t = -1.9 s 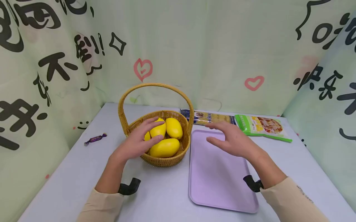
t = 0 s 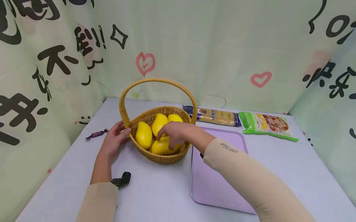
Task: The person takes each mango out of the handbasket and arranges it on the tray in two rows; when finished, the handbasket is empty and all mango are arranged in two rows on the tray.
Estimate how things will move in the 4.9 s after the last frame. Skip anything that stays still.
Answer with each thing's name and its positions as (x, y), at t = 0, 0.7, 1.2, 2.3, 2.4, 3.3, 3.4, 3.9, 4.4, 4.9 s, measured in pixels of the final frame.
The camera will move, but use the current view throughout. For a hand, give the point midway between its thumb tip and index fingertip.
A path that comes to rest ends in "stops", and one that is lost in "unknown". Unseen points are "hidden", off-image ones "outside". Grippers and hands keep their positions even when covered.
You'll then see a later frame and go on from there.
yellow mango: (165, 147) (165, 147) (165, 145) (179, 132) (183, 133) (222, 137) (220, 138) (215, 139) (209, 139) (206, 138)
right hand: (169, 143) (168, 145) (167, 143) (182, 129) (185, 130) (221, 133) (220, 134) (214, 133) (209, 134) (207, 135)

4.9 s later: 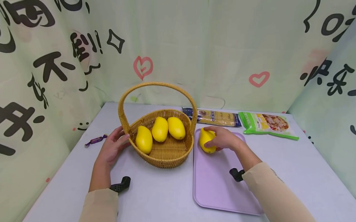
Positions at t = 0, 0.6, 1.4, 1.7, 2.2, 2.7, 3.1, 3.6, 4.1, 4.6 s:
yellow mango: (207, 141) (207, 140) (202, 136) stops
right hand: (208, 137) (208, 136) (210, 130) (206, 133) (187, 135) (172, 133) (169, 126) (175, 127) (174, 128) (173, 123)

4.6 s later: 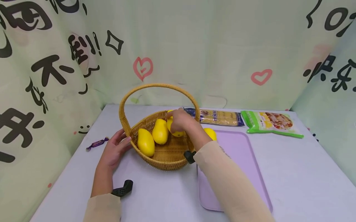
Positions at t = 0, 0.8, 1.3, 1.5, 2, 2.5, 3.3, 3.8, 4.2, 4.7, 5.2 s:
yellow mango: (175, 125) (169, 123) (176, 130) (178, 130) (191, 134) (206, 141) (233, 136) (236, 142) stops
right hand: (175, 124) (172, 129) (177, 135) (179, 136) (192, 140) (207, 149) (230, 141) (232, 143) (231, 143) (230, 140) (225, 132)

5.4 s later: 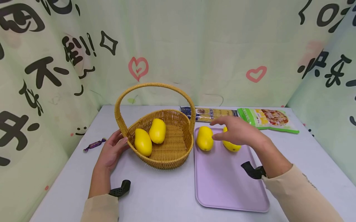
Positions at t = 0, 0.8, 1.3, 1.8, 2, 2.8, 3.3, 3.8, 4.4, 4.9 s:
yellow mango: (157, 131) (157, 131) (157, 131) (157, 131) (157, 131) (160, 131) (161, 132) (161, 127) (163, 127) (165, 129)
right hand: (215, 131) (193, 129) (173, 124) (162, 125) (158, 124) (159, 128) (160, 130) (160, 126) (162, 127) (165, 130)

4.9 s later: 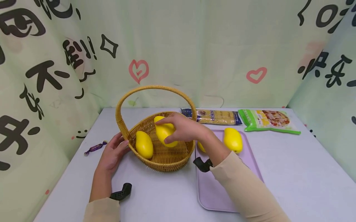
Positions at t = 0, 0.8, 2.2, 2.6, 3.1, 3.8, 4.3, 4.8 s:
yellow mango: (166, 131) (188, 145) (208, 172) (207, 172) (206, 171) (208, 174) stops
right hand: (166, 132) (187, 147) (206, 172) (206, 173) (206, 170) (194, 146) (175, 136) (163, 131)

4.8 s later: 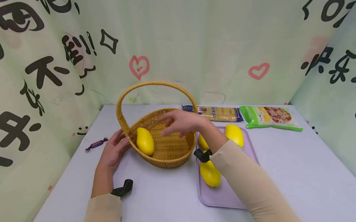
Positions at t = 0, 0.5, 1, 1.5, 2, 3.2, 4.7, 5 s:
yellow mango: (145, 141) (145, 141) (145, 141) (145, 144) (146, 146) (162, 132) (216, 148) (227, 152)
right hand: (164, 128) (159, 126) (151, 132) (147, 138) (148, 142) (164, 129) (220, 145) (228, 147)

